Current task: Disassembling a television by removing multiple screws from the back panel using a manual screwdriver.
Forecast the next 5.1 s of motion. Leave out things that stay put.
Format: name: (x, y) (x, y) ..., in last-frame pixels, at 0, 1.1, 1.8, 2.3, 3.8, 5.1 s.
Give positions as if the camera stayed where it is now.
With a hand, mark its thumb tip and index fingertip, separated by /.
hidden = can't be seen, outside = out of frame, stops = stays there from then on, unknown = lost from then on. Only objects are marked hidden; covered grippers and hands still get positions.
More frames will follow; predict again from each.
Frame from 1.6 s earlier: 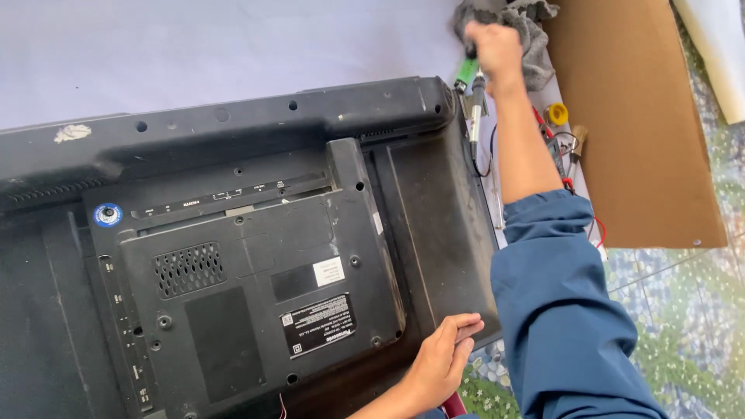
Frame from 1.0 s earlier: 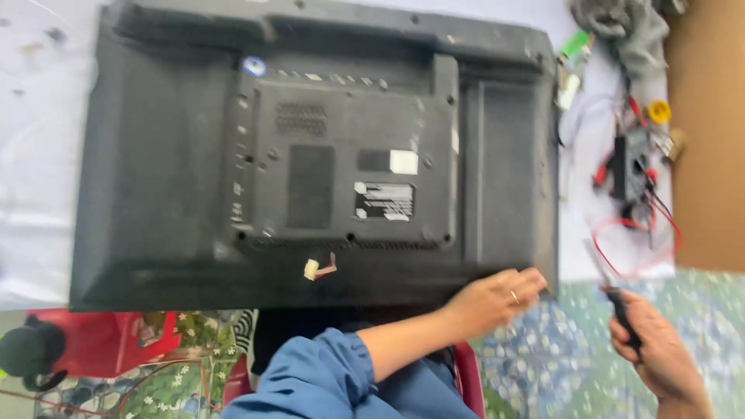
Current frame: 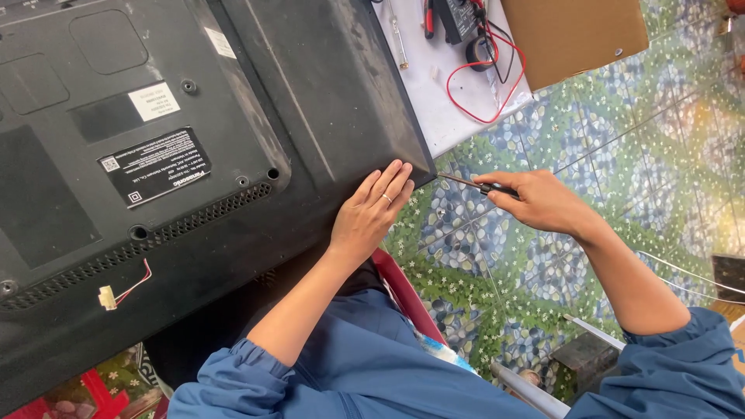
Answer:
black-handled screwdriver: (484, 187) (485, 183) (471, 159) (457, 164) (423, 72) (423, 72)
slim clear-handled tester screwdriver: (398, 42) (398, 42) (398, 42) (398, 42) (427, 15) (471, 181)
left hand: (396, 197)/(409, 181) (396, 198)/(410, 181) (431, 183)/(438, 166) (438, 175)/(443, 170) (376, 226)/(377, 201) (399, 237)/(401, 214)
right hand: (494, 197)/(475, 187) (488, 183)/(475, 185) (495, 154)/(475, 159) (486, 155)/(479, 159) (438, 50)/(443, 50) (481, 190)/(465, 183)

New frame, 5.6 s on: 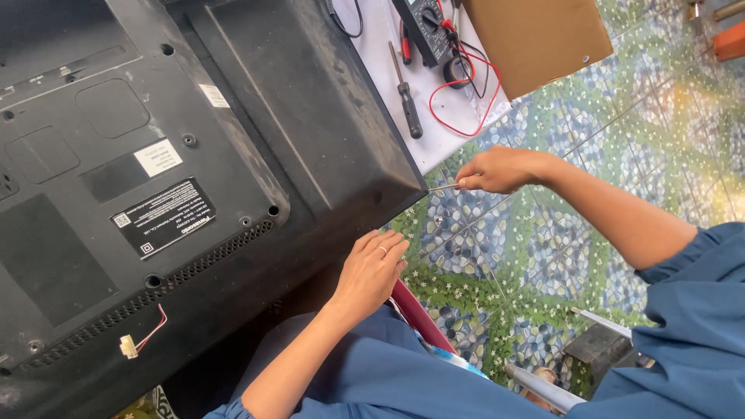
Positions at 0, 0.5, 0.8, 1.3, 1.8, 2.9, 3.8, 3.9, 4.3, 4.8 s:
slim clear-handled tester screwdriver: (459, 186) (454, 191) (458, 193) (448, 193) hidden (456, 202) (453, 199) (456, 202) (451, 199) (459, 203)
left hand: (405, 263)/(406, 244) (401, 265)/(402, 248) (400, 275)/(402, 260) (380, 258)/(385, 247) (429, 212)/(442, 207) (443, 195)/(452, 192) stops
right hand: (460, 184)/(456, 189) (460, 194)/(466, 197) (457, 195)/(448, 204) (465, 201)/(452, 190) (452, 200)/(441, 189) (460, 208)/(474, 209) (448, 201)/(462, 217) (450, 205)/(465, 214) (476, 196)/(473, 195) (462, 207)/(483, 221)

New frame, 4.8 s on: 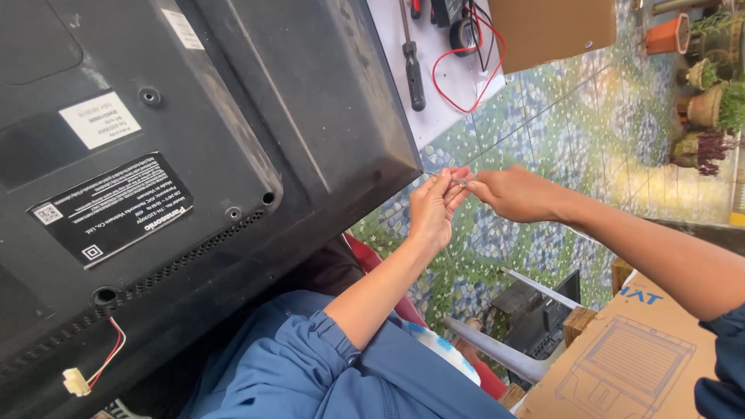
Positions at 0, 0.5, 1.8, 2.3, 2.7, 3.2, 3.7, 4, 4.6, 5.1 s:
left hand: (444, 168)/(456, 170) (447, 166)/(456, 168) (440, 158)/(446, 157) (458, 175)/(446, 163) (454, 173)/(444, 162) (451, 166)/(452, 165) (442, 159)/(452, 166) (441, 157)/(453, 165) (450, 158)/(456, 173) (447, 160)/(461, 165)
right hand: (467, 187)/(483, 202) (480, 192)/(483, 185) (460, 181)/(471, 203) (481, 194)/(482, 205) (480, 192)/(477, 201) (478, 168)/(485, 191) (476, 176)/(484, 171) (467, 183)/(475, 170) (485, 179)/(481, 176) (469, 178)/(487, 170)

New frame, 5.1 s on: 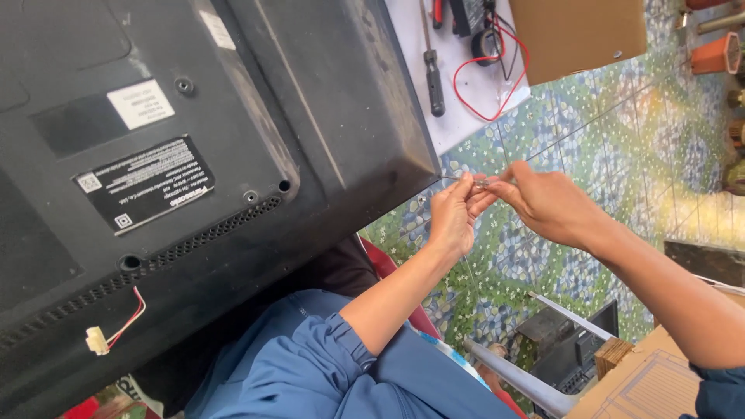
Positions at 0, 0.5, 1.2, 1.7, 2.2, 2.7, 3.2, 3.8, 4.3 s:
slim clear-handled tester screwdriver: (482, 182) (476, 175) (485, 179) (487, 182) (489, 184) (489, 174) (488, 170) (487, 172) (508, 180)
left hand: (466, 170)/(481, 176) (474, 167)/(479, 177) (482, 168)/(490, 176) (478, 172)/(490, 176) (480, 167)/(488, 171) (485, 165)/(495, 169) (474, 185)/(485, 191) (437, 177)/(440, 177) (440, 166)/(443, 170)
right hand: (486, 187)/(506, 180) (497, 187)/(500, 183) (506, 186)/(501, 186) (501, 191)/(516, 186) (496, 205)/(499, 176) (517, 176)/(509, 187) (501, 175)/(505, 171) (499, 165)/(514, 158) (512, 185)/(519, 176)

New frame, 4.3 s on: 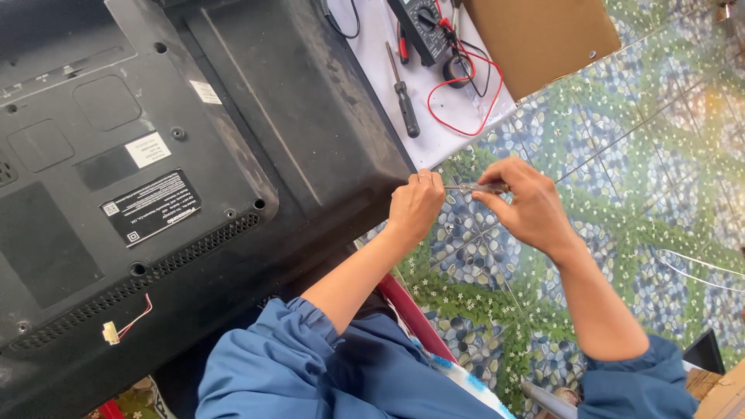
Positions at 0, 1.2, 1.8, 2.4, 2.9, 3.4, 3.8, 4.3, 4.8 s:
slim clear-handled tester screwdriver: (473, 187) (517, 204) (518, 205) (463, 142) (473, 156) (479, 165) (300, 225) (279, 216) (169, 298)
left hand: (425, 186)/(428, 189) (424, 194)/(424, 194) (426, 176)/(422, 176) outside outside outside (57, 362)/outside (66, 323)/(17, 331) outside
right hand: (478, 192)/(481, 183) (518, 205)/(532, 206) (517, 206)/(531, 208) (478, 121)/(475, 109) unknown

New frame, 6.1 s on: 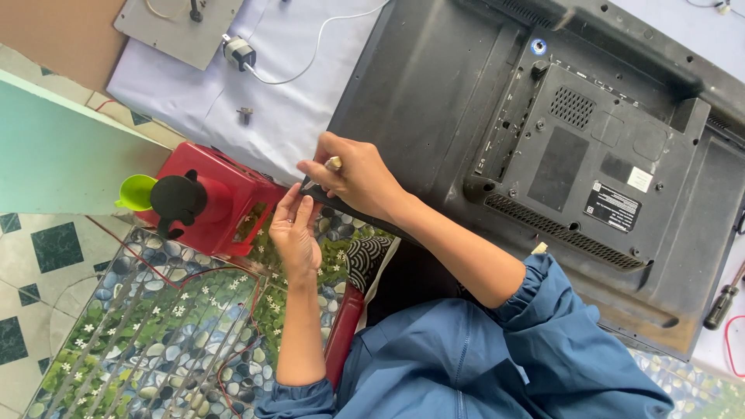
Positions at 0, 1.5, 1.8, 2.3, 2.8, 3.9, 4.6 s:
left hand: (308, 198)/(296, 186) (293, 185)/(282, 203) (302, 182)/(297, 194) (295, 185)/(287, 195) (304, 188)/(302, 201) (277, 195)/(262, 213) (280, 185)/(267, 204)
right hand: (303, 167)/(319, 169) (296, 188)/(296, 183) (318, 184)/(327, 185) (292, 173)/(307, 178) (319, 197)/(333, 201) (300, 201)/(313, 190) (204, 188)/(196, 123)

